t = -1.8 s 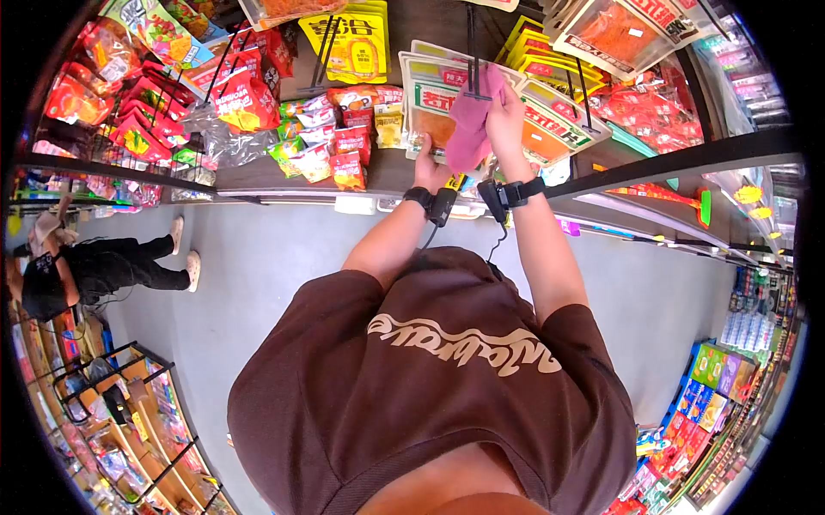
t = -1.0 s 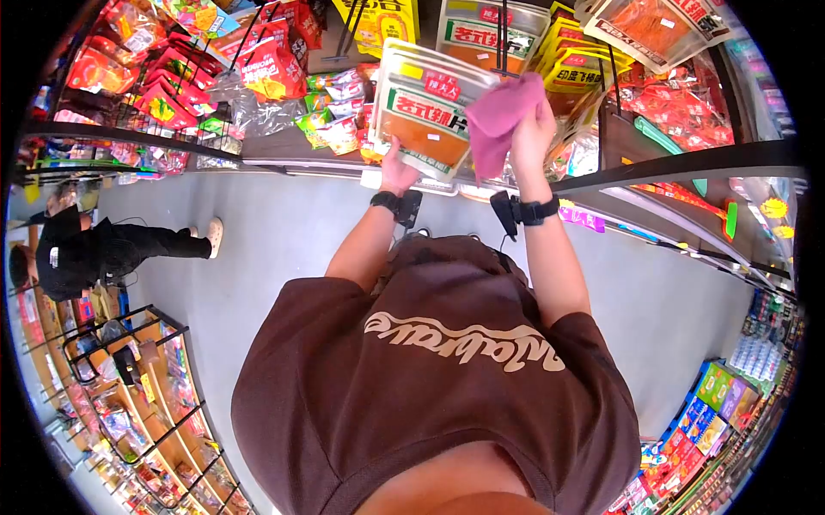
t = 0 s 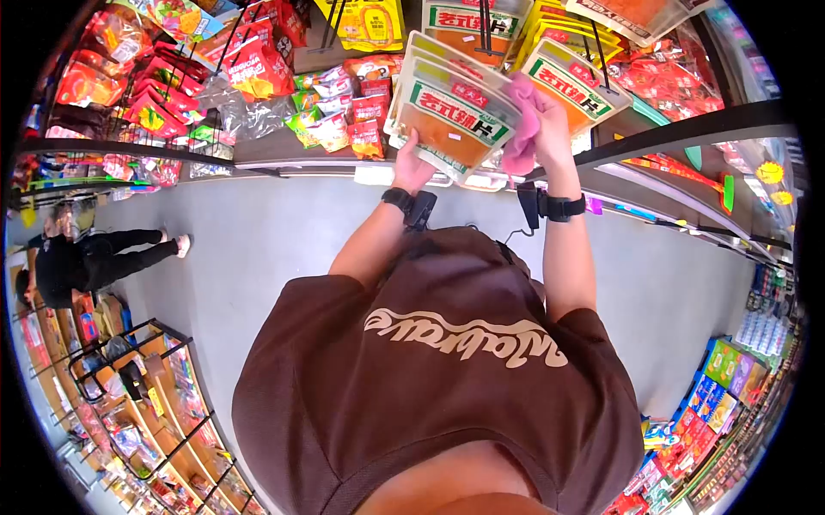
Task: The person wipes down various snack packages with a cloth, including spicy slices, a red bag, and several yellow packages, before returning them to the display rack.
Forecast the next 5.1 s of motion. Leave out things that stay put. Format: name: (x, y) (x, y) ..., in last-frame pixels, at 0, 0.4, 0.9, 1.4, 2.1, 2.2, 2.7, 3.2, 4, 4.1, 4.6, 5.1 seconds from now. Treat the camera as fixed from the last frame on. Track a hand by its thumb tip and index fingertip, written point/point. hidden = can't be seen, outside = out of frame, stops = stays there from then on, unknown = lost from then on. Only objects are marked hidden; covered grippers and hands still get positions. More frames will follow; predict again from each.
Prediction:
pink cloth: (522, 122) (529, 105) (525, 88) (524, 103) (496, 130) (486, 128) (472, 151) (504, 143) (512, 127) (513, 122) (505, 104) (504, 118)
stack of green and white spicy slice packages: (454, 113) (462, 102) (460, 93) (468, 56) (428, 95) (421, 99) (418, 113) (454, 115) (465, 108) (465, 101) (463, 80) (463, 93)
left hand: (412, 126)/(430, 117) (422, 120)/(442, 111) (433, 112)/(449, 107) (435, 80)/(453, 79) (395, 115)/(405, 107) (387, 122)/(397, 112) (362, 147)/(378, 128) (412, 113)/(419, 112) (431, 86)/(428, 81) (433, 83)/(430, 79) (440, 45)/(440, 46) (437, 36)/(440, 43)
right hand: (517, 93)/(509, 85) (531, 68)/(525, 63) (525, 60)/(527, 61) (545, 87)/(540, 83) (515, 108)/(510, 101) (506, 110)/(503, 99) (472, 124)/(470, 120) (506, 117)/(503, 115) (513, 101)/(512, 100) (513, 97)/(513, 97) (516, 76)/(521, 78) (518, 86)/(516, 85)

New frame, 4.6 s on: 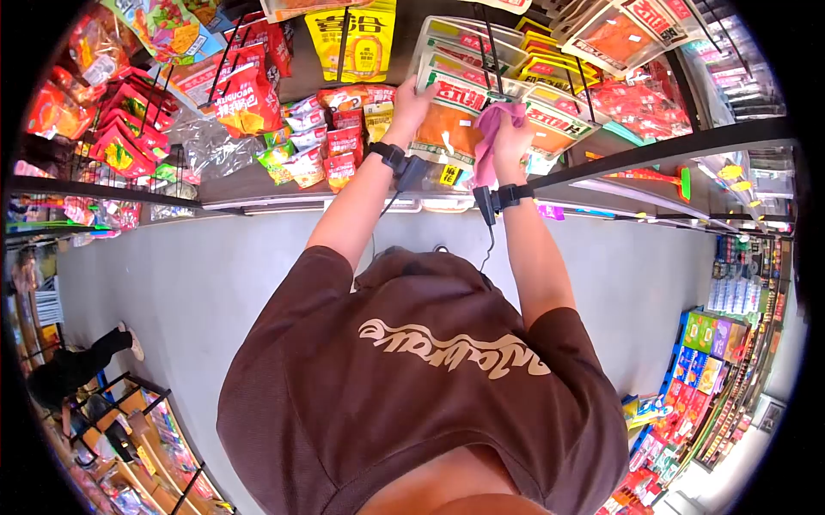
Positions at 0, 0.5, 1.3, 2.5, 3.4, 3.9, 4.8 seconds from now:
pink cloth: (494, 135) (497, 149) (488, 149) (506, 153) (542, 162) (544, 168) (547, 161)
stack of green and white spicy slice packages: (456, 113) (461, 128) (459, 116) (423, 127) (465, 113) (462, 83) (454, 76)
left hand: (439, 80)/(436, 80) (440, 72)/(440, 78) (435, 68)/(438, 70) (406, 101)/(405, 102) (442, 72)/(441, 73) (433, 51)/(426, 51) (441, 150)/(436, 130)
right hand: (505, 108)/(508, 109) (510, 120)/(507, 118) (495, 119)/(497, 118) (521, 150)/(511, 145) (560, 163)/(558, 140) (549, 163)/(555, 138) (528, 166)/(543, 122)

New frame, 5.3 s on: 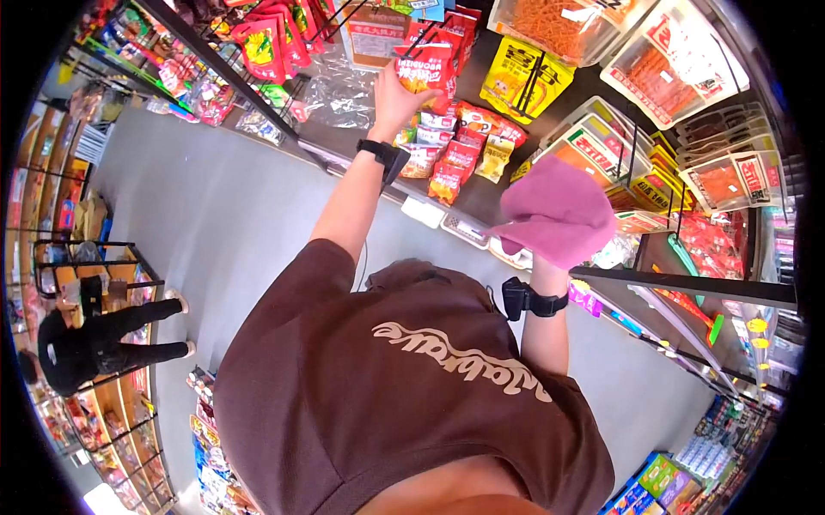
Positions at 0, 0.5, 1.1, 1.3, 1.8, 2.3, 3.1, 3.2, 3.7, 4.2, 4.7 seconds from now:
pink cloth: (557, 212) (495, 174) (495, 174) (495, 175) (463, 178) (537, 172) (535, 191) (520, 194) (470, 172) (466, 160) (476, 158)
red Laziguoba snack bag: (424, 73) (414, 82) (410, 85) (400, 95) (444, 141) (471, 168) (501, 169) (493, 167) (389, 101) (406, 81) (426, 61)
left hand: (436, 89)/(402, 58) (426, 84)/(400, 69) (415, 94)/(395, 68) (409, 108)/(387, 79) (440, 159)/(415, 112) (493, 195)/(471, 141) (498, 202)/(486, 148) (489, 201)/(482, 147) (412, 118)/(366, 88) (425, 98)/(388, 65) (447, 88)/(398, 59)
right hand: (538, 198)/(563, 174) (470, 161)/(492, 134) (464, 154)/(486, 125) (464, 155)/(487, 126) (473, 151)/(491, 127) (509, 192)/(518, 152) (539, 189)/(547, 151) (525, 182)/(528, 142) (528, 142)/(499, 124) (509, 134)/(486, 120) (515, 137)/(495, 123)

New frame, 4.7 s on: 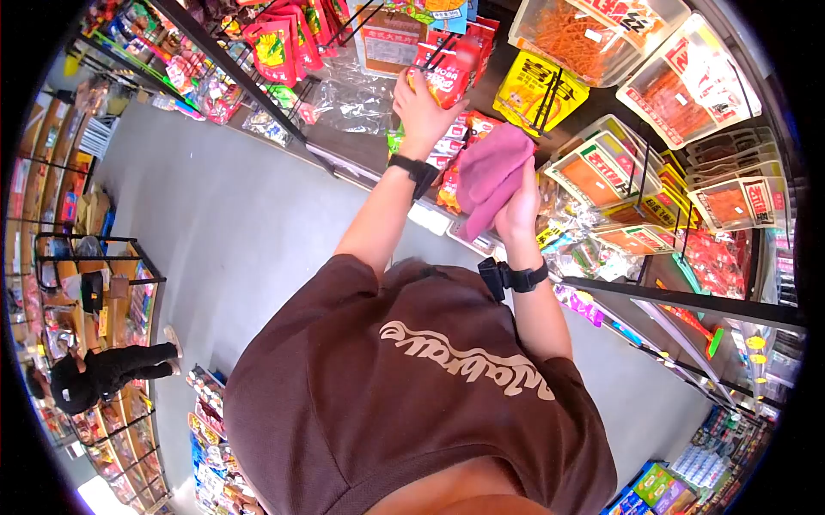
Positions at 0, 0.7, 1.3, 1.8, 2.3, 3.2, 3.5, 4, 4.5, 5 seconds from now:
pink cloth: (492, 175) (483, 133) (491, 90) (487, 92) (470, 117) (460, 121) (457, 117) (455, 119) (453, 137) (503, 194)
red Laziguoba snack bag: (443, 72) (443, 92) (436, 94) (424, 96) (406, 121) (392, 122) (394, 124) (385, 127) (352, 135) (423, 107)
red Laziguoba snack bag: hidden hidden hidden hidden (452, 71) (449, 70) (446, 70) (439, 76) (412, 115) (488, 154)
left hand: (464, 100)/(415, 69) (436, 78)/(431, 60) (436, 80)/(434, 64) (426, 75)/(425, 65) (401, 110)/(407, 88) (386, 107)/(390, 91) (388, 112)/(390, 96) (378, 115)/(380, 97) (336, 118)/(343, 99) (420, 90)/(421, 83)
right hand: (533, 155)/(512, 140) (516, 106)/(502, 96) (471, 82)/(496, 67) (472, 82)/(495, 71) (465, 83)/(486, 73) (454, 86)/(471, 73) (452, 87)/(468, 74) (446, 96)/(466, 81) (433, 131)/(454, 109) (498, 173)/(521, 159)

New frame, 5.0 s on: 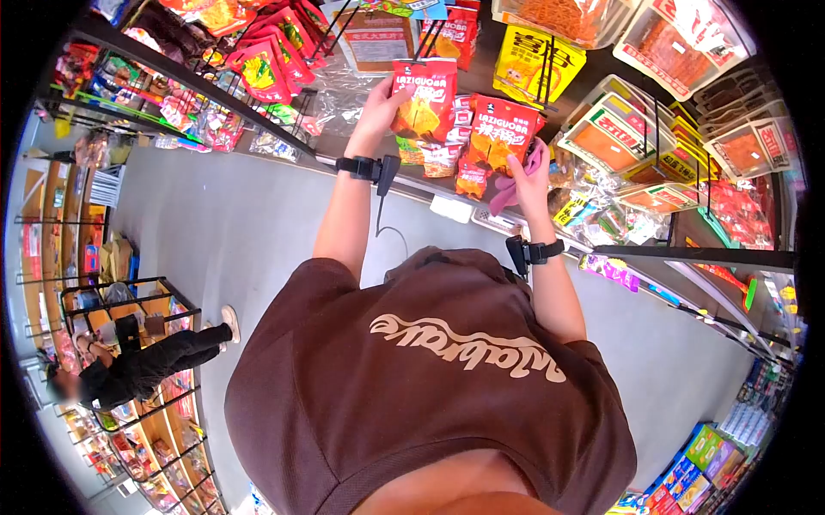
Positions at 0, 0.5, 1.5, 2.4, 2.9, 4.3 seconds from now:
pink cloth: (520, 175) (534, 182) (568, 205) (635, 222) (597, 217) (559, 188)
red Laziguoba snack bag: (421, 100) (420, 95) (456, 62) (456, 62) (456, 62) hidden
red Laziguoba snack bag: (496, 136) (510, 143) (542, 158) (607, 205) (541, 191) (429, 72)
left hand: (414, 85)/(414, 77) (408, 74)/(412, 68) (522, 200)/(514, 146) (596, 241)/(590, 185) (527, 223)/(508, 159) (501, 126)/(495, 101)
right hand: (510, 154)/(531, 136) (523, 164)/(542, 143) (570, 176)/(578, 152) (633, 220)/(648, 197) (616, 191)/(604, 171) (589, 176)/(572, 160)

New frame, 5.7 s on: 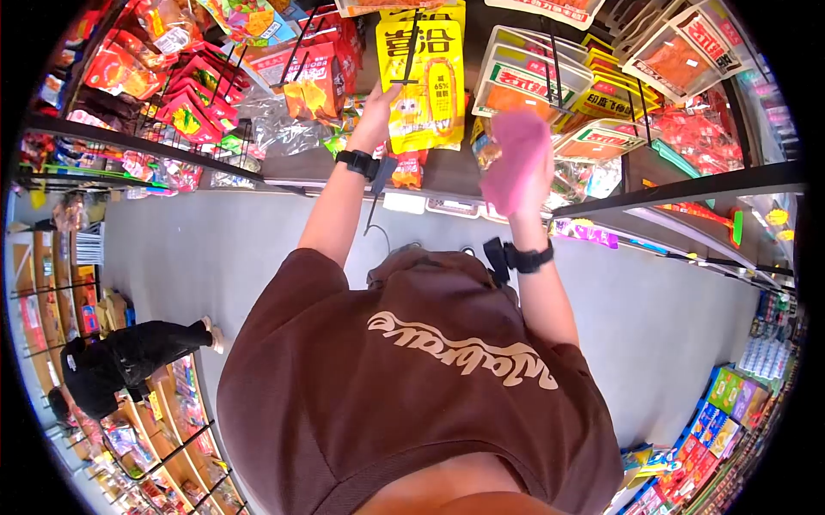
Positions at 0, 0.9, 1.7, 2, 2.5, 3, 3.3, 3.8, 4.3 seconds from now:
pink cloth: (517, 162) (434, 152) (443, 181) (473, 195) (510, 195) (435, 141) (426, 158) (437, 141) (438, 142)
bunch of yellow snack packages: (423, 85) (406, 122) (427, 170) (456, 160) (460, 160) (403, 127) (408, 139) (404, 120) (408, 121)
left hand: (399, 81)/(401, 71) (373, 132)/(401, 124) (441, 173)/(434, 134) (463, 172)/(456, 146) (450, 179)/(440, 145) (400, 150)/(392, 123) (400, 158)/(397, 130) (398, 128)/(390, 110) (401, 127)/(392, 111)
right hand: (534, 135)/(526, 120) (393, 165)/(389, 133) (426, 184)/(437, 144) (452, 212)/(465, 166) (493, 167)/(490, 146) (408, 172)/(402, 138) (420, 145)/(420, 119) (445, 119)/(446, 98) (446, 117)/(447, 97)

